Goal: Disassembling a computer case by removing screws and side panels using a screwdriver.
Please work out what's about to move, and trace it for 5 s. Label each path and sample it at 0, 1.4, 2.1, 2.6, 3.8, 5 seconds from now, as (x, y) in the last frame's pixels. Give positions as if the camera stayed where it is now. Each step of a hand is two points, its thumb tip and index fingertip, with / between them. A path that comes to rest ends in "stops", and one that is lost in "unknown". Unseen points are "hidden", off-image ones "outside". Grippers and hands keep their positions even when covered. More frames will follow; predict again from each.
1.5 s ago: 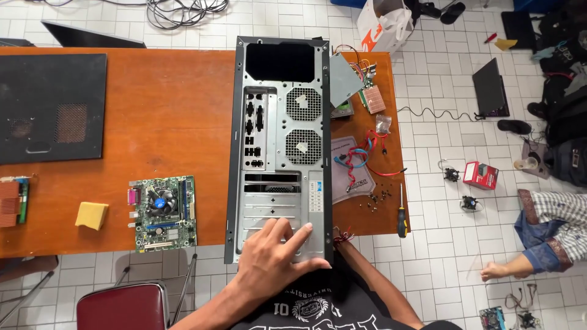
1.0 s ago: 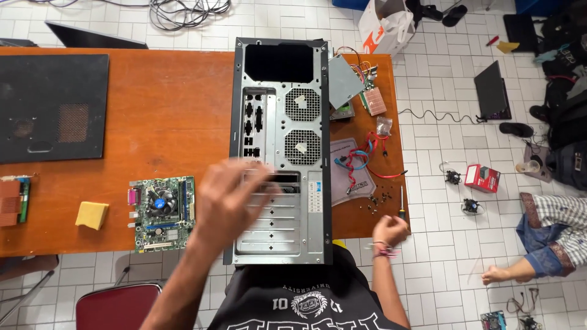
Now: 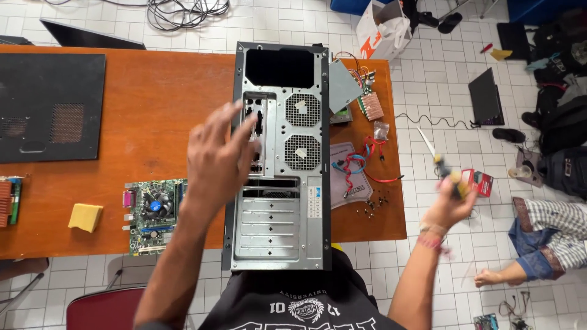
black and yellow screwdriver: (443, 167) (257, 151) (256, 159) (263, 143) (330, 131) (300, 103)
silver I/O shield plate: (256, 132) (253, 128) (254, 121) hidden hidden (149, 154)
left hand: (253, 138)/(254, 116) (258, 118)/(249, 100) (258, 103)/(252, 97) (258, 91)/(260, 89) (259, 88)/(266, 73) (126, 163)/(113, 153)
right hand: (446, 175)/(457, 178) (251, 164)/(261, 142) (250, 173)/(258, 147) (259, 148)/(265, 129) (302, 123)/(312, 126) (308, 112)/(315, 119)

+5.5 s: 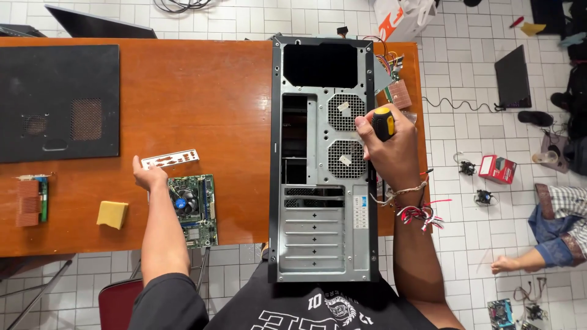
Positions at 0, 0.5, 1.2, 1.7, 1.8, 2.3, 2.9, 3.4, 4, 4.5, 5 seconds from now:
black and yellow screwdriver: (382, 125) (381, 124) (384, 123) (455, 185) (459, 184) (448, 168) (409, 180) (379, 189) (349, 175) (315, 267) (301, 300)
left hand: (149, 165)/(134, 157) (154, 161)/(139, 160) (144, 159)/(133, 152) (322, 214)/(317, 181) (320, 211)/(313, 179) (308, 203)/(302, 175) (295, 190)/(264, 161) (288, 186)/(271, 165) (291, 165)/(273, 151) (289, 275)/(294, 252) (286, 272)/(287, 262)
right hand: (355, 117)/(362, 125) (355, 115)/(360, 123) (357, 118)/(363, 126) (488, 142)/(464, 147) (509, 155)/(480, 146) (508, 162)/(491, 143) (457, 170)/(448, 153) (420, 161)/(400, 149) (374, 150)/(365, 137) (302, 302)/(314, 242) outside/(283, 274)

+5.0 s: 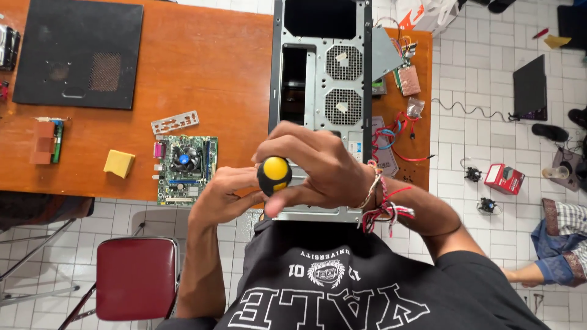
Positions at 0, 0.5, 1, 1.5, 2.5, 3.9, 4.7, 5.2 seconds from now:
black and yellow screwdriver: (274, 176) (259, 182) (255, 223) (234, 193) (248, 201) (255, 179) (264, 173) (265, 179)
left hand: (270, 195)/(273, 188) (250, 218)/(264, 171) (264, 213)/(260, 201) (271, 208)/(253, 185) (278, 182)/(257, 187) (277, 190)/(246, 195) (270, 192)/(261, 187) (272, 195)/(262, 193)
right hand: (271, 219)/(261, 156) (249, 218)/(248, 165) (268, 238)/(234, 204) (229, 256)/(245, 179) (230, 243)/(221, 179) (246, 204)/(261, 165) (247, 214)/(272, 157) (300, 178)/(227, 201)

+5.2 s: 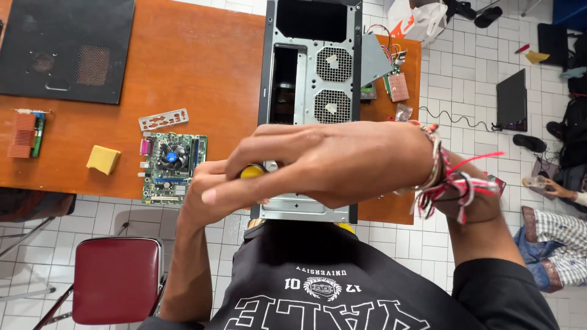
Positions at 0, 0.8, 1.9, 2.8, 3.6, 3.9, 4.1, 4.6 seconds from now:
black and yellow screwdriver: (252, 172) (239, 169) (262, 170) (264, 173) (254, 190) (257, 189) (258, 182) (245, 181)
left hand: (260, 192)/(250, 190) (253, 183)/(237, 188) (274, 198)/(257, 185) (264, 197)/(254, 188) (244, 202)/(248, 187) (243, 201)/(244, 197) (253, 205)/(244, 193) (254, 200)/(248, 202)
right hand: (288, 174)/(213, 193) (226, 204)/(228, 149) (255, 189)/(268, 147) (256, 199)/(254, 171) (260, 205)/(250, 218) (253, 241)/(272, 199) (247, 210)/(279, 185) (235, 218)/(246, 164)

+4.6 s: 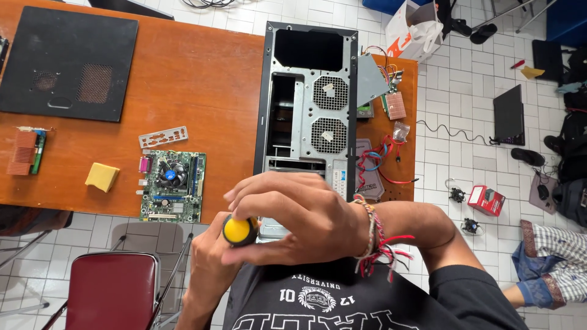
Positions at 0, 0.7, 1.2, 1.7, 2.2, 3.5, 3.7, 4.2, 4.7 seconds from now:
black and yellow screwdriver: (239, 230) (244, 239) (246, 232) (241, 219) (243, 185) (248, 217) (245, 221) (250, 227) (245, 213)
left hand: (250, 228)/(245, 230) (249, 233)/(246, 221) (257, 225)/(244, 218) (247, 234)/(238, 224) (261, 226)/(244, 221) (256, 225)/(240, 222) (263, 222)/(242, 223) (250, 224)/(231, 236) (257, 224)/(238, 223)
right hand: (228, 268)/(240, 214) (236, 261)/(234, 222) (253, 272)/(222, 218) (250, 225)/(214, 205) (224, 217)/(212, 173) (247, 238)/(225, 221) (239, 251)/(216, 217) (266, 219)/(209, 228) (237, 245)/(208, 234)

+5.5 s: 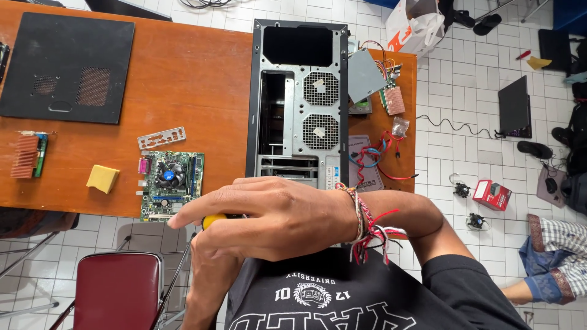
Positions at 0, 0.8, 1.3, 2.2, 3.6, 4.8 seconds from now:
black and yellow screwdriver: (216, 222) hidden hidden (426, 138) (379, 215) hidden
small case screw: hidden hidden hidden (227, 161) (339, 211) hidden
left hand: (239, 235)/(230, 230) (235, 251)/(230, 240) (233, 213)/(226, 196) (229, 161)/(221, 164) (339, 219)/(334, 203) (271, 152)/(252, 129)
right hand: (213, 236)/(206, 245) (236, 238)/(198, 260) (231, 227)/(211, 226) (458, 125)/(442, 120) (354, 210)/(339, 210) (386, 204)/(386, 204)

